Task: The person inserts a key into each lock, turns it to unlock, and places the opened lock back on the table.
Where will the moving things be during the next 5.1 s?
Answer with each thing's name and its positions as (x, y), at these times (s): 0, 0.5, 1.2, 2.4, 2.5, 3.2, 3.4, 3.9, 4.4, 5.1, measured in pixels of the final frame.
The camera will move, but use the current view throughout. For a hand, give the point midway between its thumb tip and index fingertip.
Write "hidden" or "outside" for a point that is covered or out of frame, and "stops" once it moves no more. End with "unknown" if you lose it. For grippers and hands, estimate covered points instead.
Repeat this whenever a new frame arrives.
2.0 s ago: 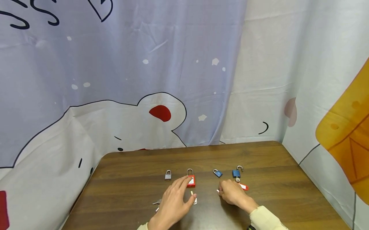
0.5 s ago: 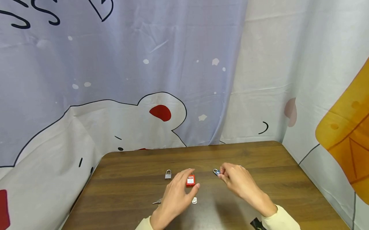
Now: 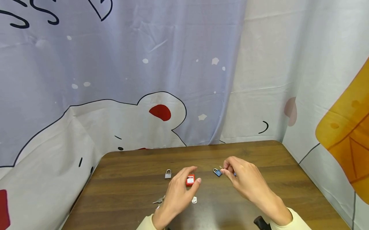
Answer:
small keys on a ring: (221, 169) (217, 172) (207, 175) (204, 181) (203, 182) (201, 184) (202, 185) (206, 182) (224, 175) (237, 174)
left hand: (197, 172) (201, 171) (202, 173) (196, 175) (196, 175) (195, 177) (196, 177) (199, 175) (203, 166) (215, 155)
right hand: (220, 170) (215, 173) (205, 176) (202, 174) (201, 175) (199, 184) (200, 185) (206, 184) (221, 178) (236, 177)

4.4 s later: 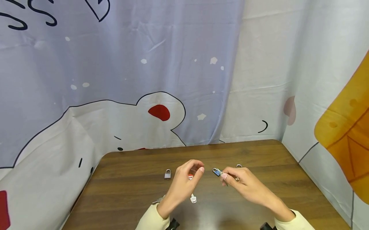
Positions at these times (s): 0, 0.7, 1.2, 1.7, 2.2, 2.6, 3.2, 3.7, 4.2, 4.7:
small keys on a ring: (223, 174) (236, 173) (238, 176) (236, 179) stops
left hand: (202, 166) (214, 155) (215, 157) (214, 163) (215, 166) (218, 167) (217, 171) (216, 173) (218, 173) (220, 168)
right hand: (220, 178) (235, 176) (238, 181) (236, 182) stops

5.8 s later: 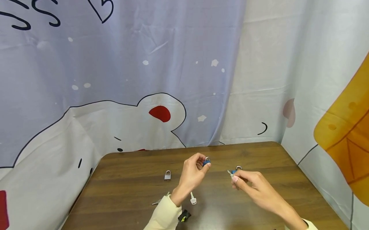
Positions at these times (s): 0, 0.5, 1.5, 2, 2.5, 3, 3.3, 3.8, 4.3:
small blue padlock: (206, 162) (202, 162) (193, 162) (190, 162) (190, 164) (192, 166) (193, 166) (197, 169) (198, 170)
small keys on a ring: (231, 175) (226, 174) (207, 175) (201, 175) (200, 174) (200, 175) (201, 175) (203, 177) (204, 180)
left hand: (206, 162) (202, 162) (193, 161) (188, 160) (188, 162) (191, 163) (191, 164) (195, 168) (197, 168)
right hand: (231, 181) (225, 179) (206, 180) (201, 180) stops

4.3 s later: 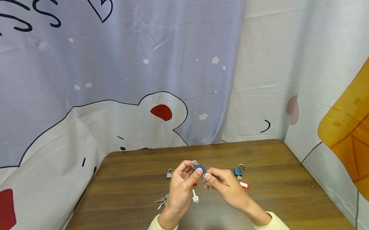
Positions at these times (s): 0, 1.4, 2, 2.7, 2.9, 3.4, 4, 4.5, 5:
small blue padlock: (199, 168) (199, 170) (200, 173) (200, 175) (201, 177) (202, 179) (201, 178) stops
small keys on a ring: (205, 178) (205, 181) (205, 185) (202, 188) (201, 189) hidden hidden (193, 180) (193, 180)
left hand: (198, 167) (198, 168) (200, 172) (201, 175) (201, 177) (202, 179) (200, 176) stops
right hand: (203, 178) (202, 178) (209, 168) (202, 170) (201, 172) (201, 175) (206, 174) (209, 176) (210, 176)

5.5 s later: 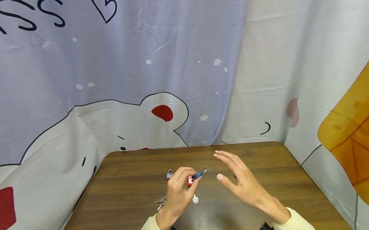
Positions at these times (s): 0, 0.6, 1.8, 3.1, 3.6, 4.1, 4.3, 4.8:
small blue padlock: (198, 174) (200, 167) (217, 168) (218, 175) stops
left hand: (197, 174) (199, 167) (215, 167) (216, 175) (215, 174) (213, 164) (213, 162) (208, 163)
right hand: (213, 164) (216, 173) (221, 182) (221, 188) (221, 188) (220, 184) (220, 182) (219, 178)

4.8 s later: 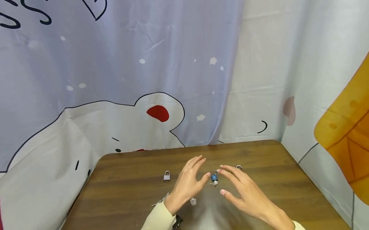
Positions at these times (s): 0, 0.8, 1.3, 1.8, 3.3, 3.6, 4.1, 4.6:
left hand: (205, 165) (195, 170) (191, 174) (185, 178) (180, 187) (180, 188) stops
right hand: (217, 180) (207, 174) (204, 171) (199, 174) (191, 200) (192, 199) stops

